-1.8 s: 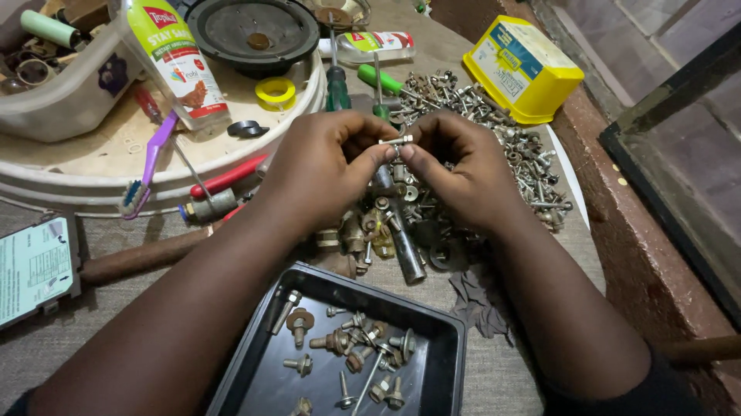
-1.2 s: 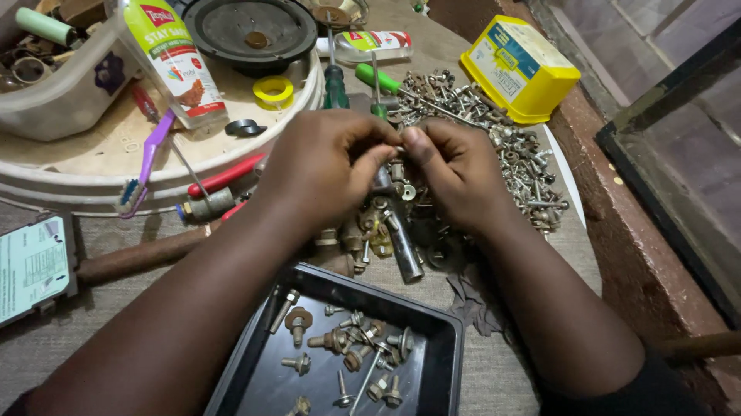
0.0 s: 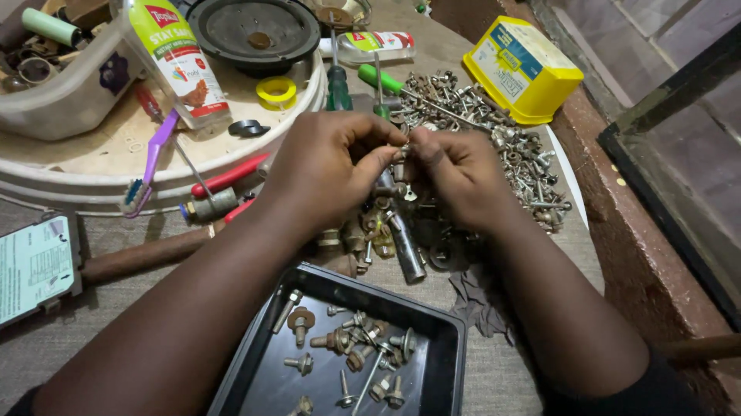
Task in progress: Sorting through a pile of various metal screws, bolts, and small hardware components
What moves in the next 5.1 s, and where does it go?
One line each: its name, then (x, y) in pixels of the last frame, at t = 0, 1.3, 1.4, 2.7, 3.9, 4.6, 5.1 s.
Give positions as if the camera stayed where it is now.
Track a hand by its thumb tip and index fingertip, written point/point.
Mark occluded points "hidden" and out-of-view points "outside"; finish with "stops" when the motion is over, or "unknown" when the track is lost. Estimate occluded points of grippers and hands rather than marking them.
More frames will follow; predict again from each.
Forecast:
small silver bolt: (402, 151) (401, 145) (404, 146) (407, 135) (401, 140) (408, 142) (407, 144)
right hand: (418, 141)/(409, 176) (413, 138)/(414, 163) (429, 125)/(416, 159) (409, 145)/(414, 128) (414, 140)/(411, 148) (433, 123)/(416, 153) (409, 164)/(429, 131)

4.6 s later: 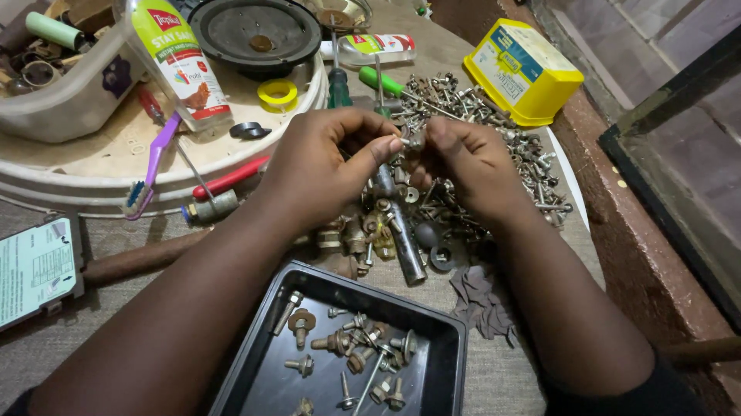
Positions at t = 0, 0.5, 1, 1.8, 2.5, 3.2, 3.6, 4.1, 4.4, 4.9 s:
small silver bolt: (409, 143) (407, 145) (396, 159) (381, 114) (385, 120) (389, 126) (378, 125) (364, 123) (356, 122) (354, 128)
tarnished bolt with nut: hidden hidden hidden hidden hidden (502, 139) (490, 129) (391, 101) (403, 107) (416, 122)
left hand: (392, 137)/(398, 133) (388, 137)/(396, 139) (386, 148)/(375, 167) (372, 121)/(378, 147) (373, 129)/(376, 153) (377, 139)/(396, 140) (367, 136)/(376, 129) (376, 111)/(396, 113) (392, 115)/(405, 108) (395, 122)/(416, 124)
right hand: (433, 124)/(416, 154) (410, 166)/(430, 132) (398, 164)/(404, 128) (544, 112)/(535, 109) (532, 155)/(533, 159) (520, 141)/(518, 135) (501, 138)/(496, 135) (397, 102)/(399, 90) (414, 120)/(415, 99) (430, 127)/(424, 110)

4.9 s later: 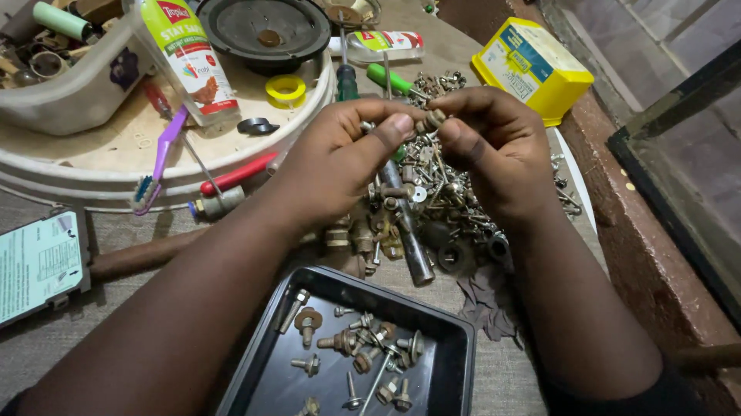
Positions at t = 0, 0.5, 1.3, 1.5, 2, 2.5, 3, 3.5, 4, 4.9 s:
small silver bolt: (367, 126) (364, 123) (369, 132) (369, 134) (375, 138) (387, 150) (376, 141) (378, 141) (374, 141) (360, 136)
tarnished bolt with nut: (431, 121) (441, 110) (424, 118) (420, 123) (426, 131) (421, 139) (420, 133) (420, 130) (417, 135) (414, 126)
left hand: (410, 121)/(430, 123) (412, 115)/(431, 118) (406, 120)/(414, 136) (402, 124)/(415, 129) (404, 130)/(414, 134) (411, 143)/(397, 146) (403, 132)/(395, 149) (403, 133)/(394, 142) (401, 132)/(404, 134) (399, 126)/(400, 136)
right hand: (445, 126)/(438, 109) (462, 113)/(449, 101) (445, 127)/(435, 108) (434, 132)/(436, 111) (420, 147)/(432, 122) (416, 147)/(417, 128) (409, 150)/(417, 121) (418, 148)/(422, 126) (414, 146)/(425, 132) (434, 124)/(420, 132)

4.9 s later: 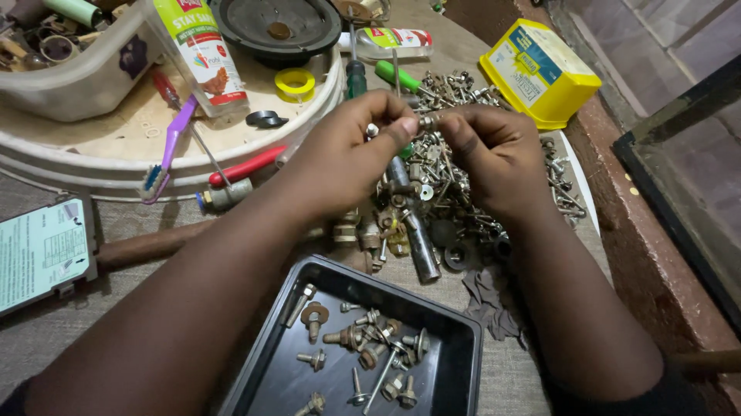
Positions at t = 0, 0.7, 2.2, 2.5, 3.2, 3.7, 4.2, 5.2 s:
small silver bolt: (372, 131) (367, 134) (377, 149) (376, 146) (373, 146) (372, 145) stops
tarnished bolt with nut: (426, 122) (435, 116) (426, 138) (426, 135) (422, 139) (421, 137) stops
left hand: (412, 121)/(412, 132) (435, 132)/(430, 114) (411, 139)/(413, 134) (411, 137)/(409, 133) (409, 134)/(410, 136) (408, 134)/(409, 137) (405, 134)/(408, 135) (403, 132)/(404, 134)
right hand: (447, 121)/(430, 129) (451, 116)/(454, 156) (441, 122)/(436, 148) (440, 132)/(442, 123) (427, 152)/(435, 108) (431, 150)/(434, 135) (422, 153)/(431, 133) (434, 131)/(430, 147)

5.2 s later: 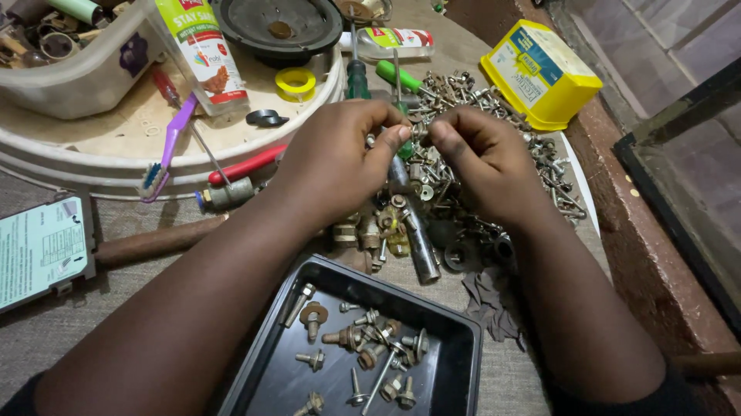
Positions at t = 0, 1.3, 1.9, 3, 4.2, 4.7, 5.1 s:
tarnished bolt with nut: (419, 133) (397, 97) (417, 127) (413, 130) (391, 92) (386, 94) (374, 97)
small flat metal washer: hidden hidden hidden hidden (417, 131) (398, 138) (385, 143)
left hand: (404, 131)/(406, 133) (390, 101)/(404, 112) (405, 133)/(406, 139) (396, 126)/(402, 140) (366, 100)/(393, 110) (373, 101)/(388, 111) (366, 98)/(382, 106)
right hand: (435, 130)/(431, 146) (394, 158)/(398, 143) (417, 142)/(424, 138) (425, 142)/(421, 120) (417, 134)/(412, 119) (404, 142)/(394, 129) (396, 133)/(395, 116)

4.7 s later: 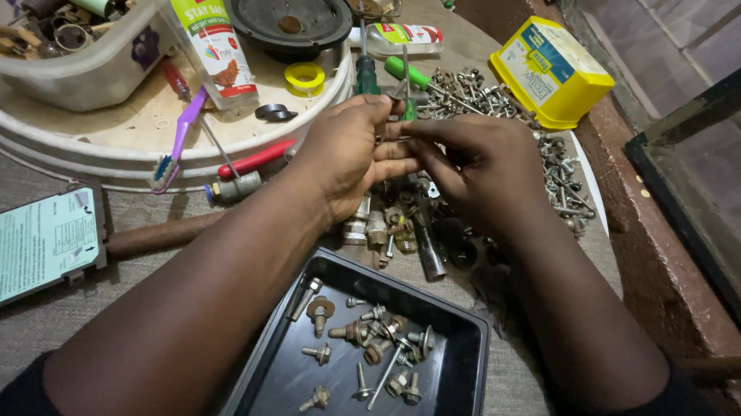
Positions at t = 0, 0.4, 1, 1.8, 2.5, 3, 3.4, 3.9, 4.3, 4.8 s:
tarnished bolt with nut: (397, 92) (385, 95) (395, 104) (407, 115) (417, 133) (419, 131) (421, 136) stops
small flat metal washer: (408, 137) (395, 142) (386, 152) (391, 163) (393, 170) (398, 173) (396, 175) stops
left hand: (385, 99)/(399, 109) (377, 96)/(393, 104) (379, 108)/(393, 114) (396, 117)/(409, 128) (404, 126)/(412, 138) (406, 131)/(417, 143) (408, 135)/(420, 146) stops
right hand: (415, 141)/(406, 128) (408, 131)/(407, 115) (453, 148)/(431, 131) (437, 157)/(426, 136) (431, 128)/(421, 109) (428, 130)/(429, 119) (425, 139)/(424, 122) (427, 140)/(422, 127) (431, 127)/(424, 110) (423, 153)/(431, 118)

